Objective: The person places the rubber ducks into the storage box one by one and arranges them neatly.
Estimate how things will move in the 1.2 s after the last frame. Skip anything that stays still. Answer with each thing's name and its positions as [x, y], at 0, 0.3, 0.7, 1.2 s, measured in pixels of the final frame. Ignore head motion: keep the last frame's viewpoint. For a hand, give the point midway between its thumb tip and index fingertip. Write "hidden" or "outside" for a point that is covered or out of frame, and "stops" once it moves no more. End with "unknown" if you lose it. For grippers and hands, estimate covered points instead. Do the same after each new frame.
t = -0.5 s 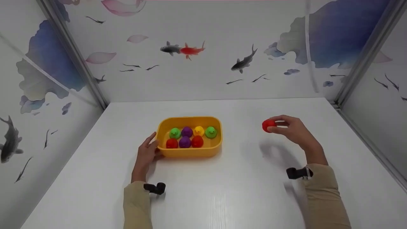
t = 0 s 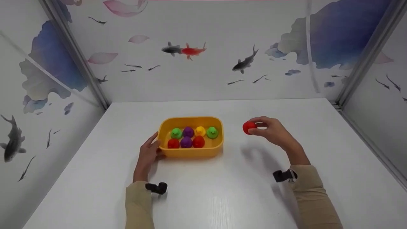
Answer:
red rubber duck: [250, 128] [235, 130] [222, 128] [215, 136]
right hand: [252, 127] [237, 129] [224, 128] [217, 135]

